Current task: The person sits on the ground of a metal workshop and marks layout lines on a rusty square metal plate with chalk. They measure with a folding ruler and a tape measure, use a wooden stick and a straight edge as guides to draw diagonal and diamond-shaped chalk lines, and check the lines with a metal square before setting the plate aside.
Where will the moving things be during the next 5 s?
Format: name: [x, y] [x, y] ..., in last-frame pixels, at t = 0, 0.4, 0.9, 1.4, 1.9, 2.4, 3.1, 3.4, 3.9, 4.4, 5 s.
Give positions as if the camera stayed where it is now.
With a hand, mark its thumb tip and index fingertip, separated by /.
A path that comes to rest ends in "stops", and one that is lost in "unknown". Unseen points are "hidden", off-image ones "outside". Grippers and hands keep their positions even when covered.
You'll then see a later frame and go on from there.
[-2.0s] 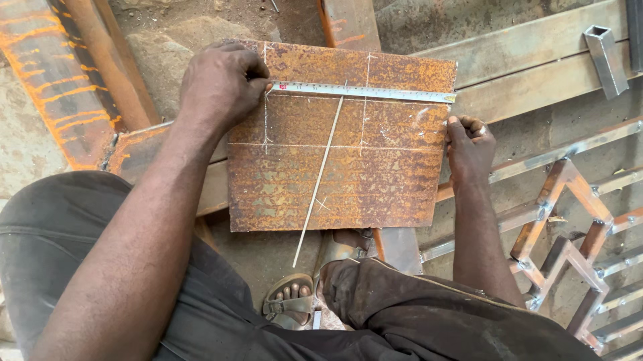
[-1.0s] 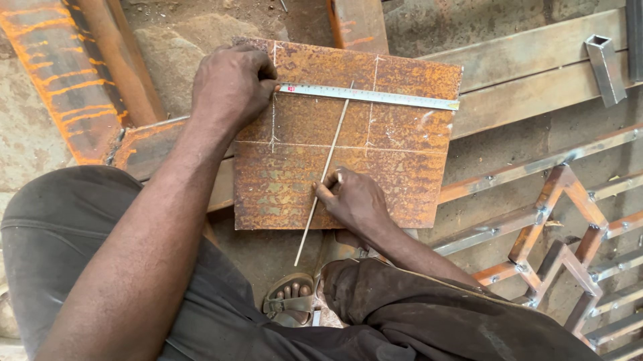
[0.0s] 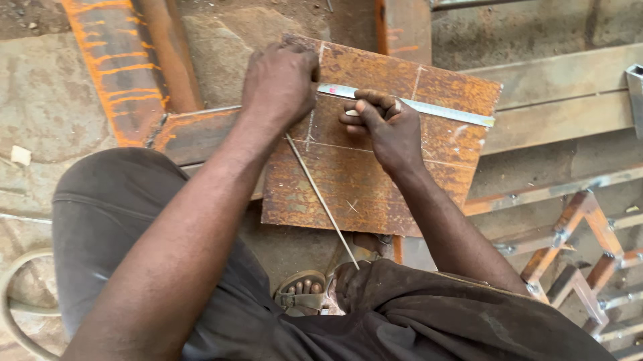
tape measure with white and blue case: [347, 92] [339, 91] [340, 92] [338, 91] [338, 91] [366, 96] [298, 58] [269, 43] hidden hidden hidden
thin wooden stick: [320, 199] [320, 199] [320, 199] [320, 199] [320, 199] [320, 199] [318, 192] [314, 182] [370, 80] [392, 72] [396, 70]
small white chalk piece: [353, 113] [346, 100] [348, 101] [345, 100] [345, 100] [361, 110] [334, 200] [341, 197] [371, 68] [491, 65] [492, 61]
left hand: [309, 81]/[308, 83] [307, 77]/[310, 78] [303, 76]/[308, 79] [304, 79]/[310, 79] [303, 81]/[308, 78] [307, 73]/[310, 75] [308, 7]/[308, 23] outside [304, 93]/[309, 95] [302, 93]/[306, 95] [297, 93]/[307, 96]
right hand: [361, 104]/[357, 96] [354, 107]/[352, 95] [346, 104]/[352, 98] [343, 103]/[347, 93] [342, 104]/[347, 97] [363, 118]/[368, 114] [321, 204]/[327, 190] [325, 195]/[324, 184] [374, 84]/[375, 74] [467, 47]/[469, 41] [468, 40]/[476, 37]

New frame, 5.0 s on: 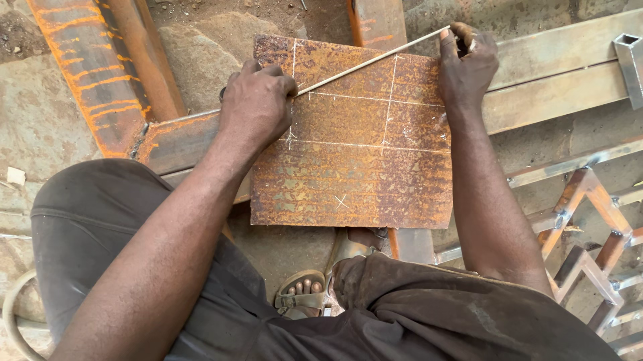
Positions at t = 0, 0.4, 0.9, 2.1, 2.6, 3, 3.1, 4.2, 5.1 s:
small white chalk piece: [471, 44] [473, 44] [473, 44] [406, 57] [402, 57] [401, 56] [401, 56] [312, 97] [317, 93]
right hand: [445, 25]/[453, 21] [446, 23]/[452, 21] [449, 22]/[453, 19] [408, 62]/[413, 57] [405, 61]/[409, 55] [404, 62]/[407, 56] [403, 63]/[406, 56] [312, 108]/[315, 101] [323, 98]/[328, 96]

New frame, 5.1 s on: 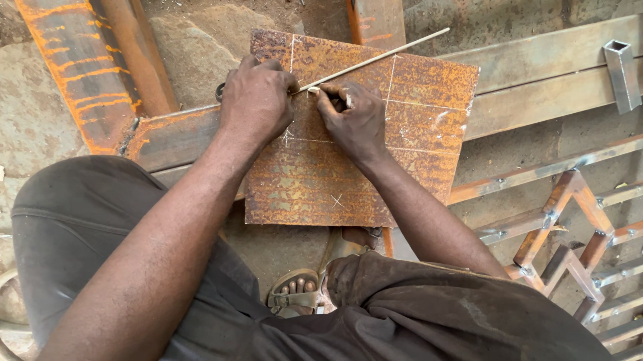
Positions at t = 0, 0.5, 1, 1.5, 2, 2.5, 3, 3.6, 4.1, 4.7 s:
tape measure with white and blue case: hidden hidden hidden hidden [305, 217] [339, 190] [308, 179] [267, 164] [271, 163] [272, 162]
thin wooden stick: [373, 60] [373, 60] [370, 61] [324, 9] [262, 124] [300, 113] [317, 118] [317, 117] [320, 113] [320, 112]
small white chalk piece: [313, 90] [375, 63] [470, 64] [424, 192] [412, 202] [412, 176] [415, 185] stops
left hand: [285, 93]/[291, 92] [280, 90]/[293, 91] [286, 100]/[290, 92] [276, 75]/[279, 68] [332, 191]/[323, 189] [368, 167]/[361, 167] [322, 186]/[323, 175] [318, 141]/[328, 122] [323, 142]/[332, 119] [325, 154]/[334, 123]
right hand: [320, 96]/[325, 93] [384, 62]/[386, 59] [475, 71]/[478, 71] [436, 190]/[424, 189] [387, 198]/[381, 201] [391, 167]/[395, 159] [392, 169]/[402, 168] stops

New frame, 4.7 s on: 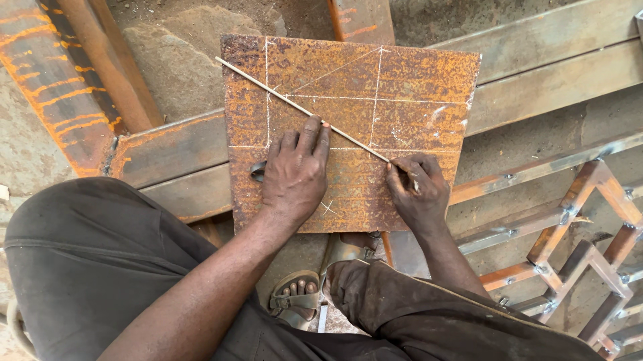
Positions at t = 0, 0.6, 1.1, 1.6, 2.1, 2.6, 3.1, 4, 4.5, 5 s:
small white chalk piece: [415, 185] [415, 184] [414, 183] [415, 180] [473, 137] [372, 75] [295, 91] [298, 99] [314, 110] [341, 125]
right hand: [390, 168]/[396, 163] [389, 169]/[396, 163] [390, 168]/[396, 162] [388, 168]/[398, 162] [430, 142]/[432, 127] [330, 75]/[333, 74] [296, 95]/[297, 83] [306, 109]/[300, 96] [326, 121]/[322, 106] [353, 138]/[345, 122]

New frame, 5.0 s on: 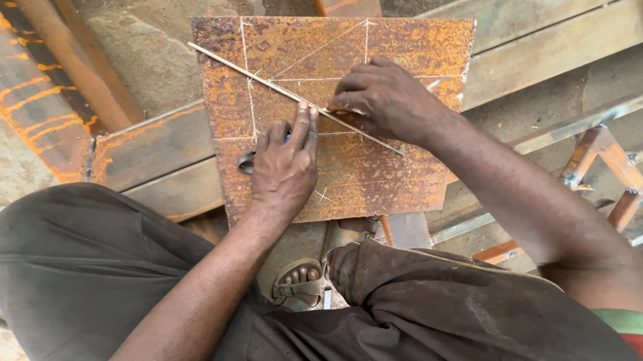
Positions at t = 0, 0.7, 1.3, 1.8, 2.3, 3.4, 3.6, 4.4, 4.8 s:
tape measure with white and blue case: [247, 162] [246, 161] [267, 179] [326, 202] [353, 208] [352, 185] [356, 135] [346, 70] [346, 69]
thin wooden stick: [296, 98] [301, 102] [302, 132] [310, 152] stops
small white chalk piece: [331, 108] [368, 131] [373, 156] [355, 194] [377, 184] [399, 174] [445, 143] [489, 87] [488, 87]
left hand: [300, 148]/[310, 111] [297, 146]/[308, 110] [323, 172]/[323, 135] [323, 180]/[330, 168] [342, 192]/[334, 140] [339, 206]/[339, 162] [272, 149]/[264, 138] [222, 72]/[209, 62] [224, 72]/[207, 62]
right hand: [344, 121]/[335, 105] [385, 138]/[371, 124] [386, 159]/[378, 155] [344, 201]/[340, 190] [352, 191]/[347, 194] [368, 180]/[368, 181] [445, 124]/[446, 131] [470, 61]/[472, 64] [469, 61]/[475, 55]

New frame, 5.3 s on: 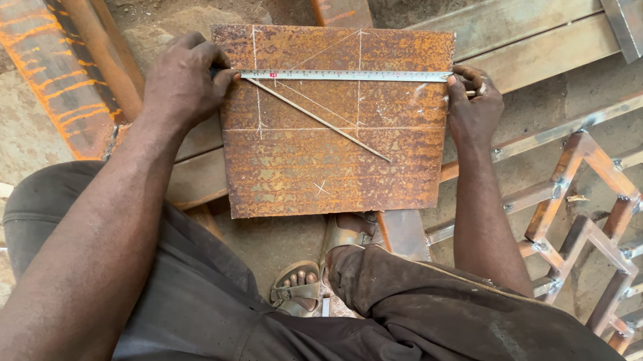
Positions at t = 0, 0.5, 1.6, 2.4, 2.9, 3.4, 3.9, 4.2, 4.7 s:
tape measure with white and blue case: [344, 75] [344, 75] [345, 74] [346, 74] [345, 74] [348, 71] [353, 28] [321, 55] [332, 25]
thin wooden stick: [312, 116] [312, 116] [312, 116] [280, 156] [281, 172] [285, 172] stops
small white chalk piece: [470, 93] [470, 93] [439, 111] [357, 185] [361, 181] [369, 185] [380, 173] [404, 155] [432, 113]
left hand: [234, 75]/[219, 66] [234, 71]/[218, 60] [233, 71]/[217, 61] [239, 69]/[230, 62] [239, 74]/[226, 67] [237, 69]/[225, 61] [231, 58]/[211, 54] [230, 66]/[214, 60] [236, 55]/[225, 46]
right hand: [451, 72]/[455, 61] [450, 73]/[456, 59] [423, 92]/[428, 95] [341, 186]/[345, 179] [340, 183]/[343, 176] [345, 183]/[348, 177] [355, 177]/[357, 179] [377, 152]/[382, 161] [398, 111]/[401, 123]

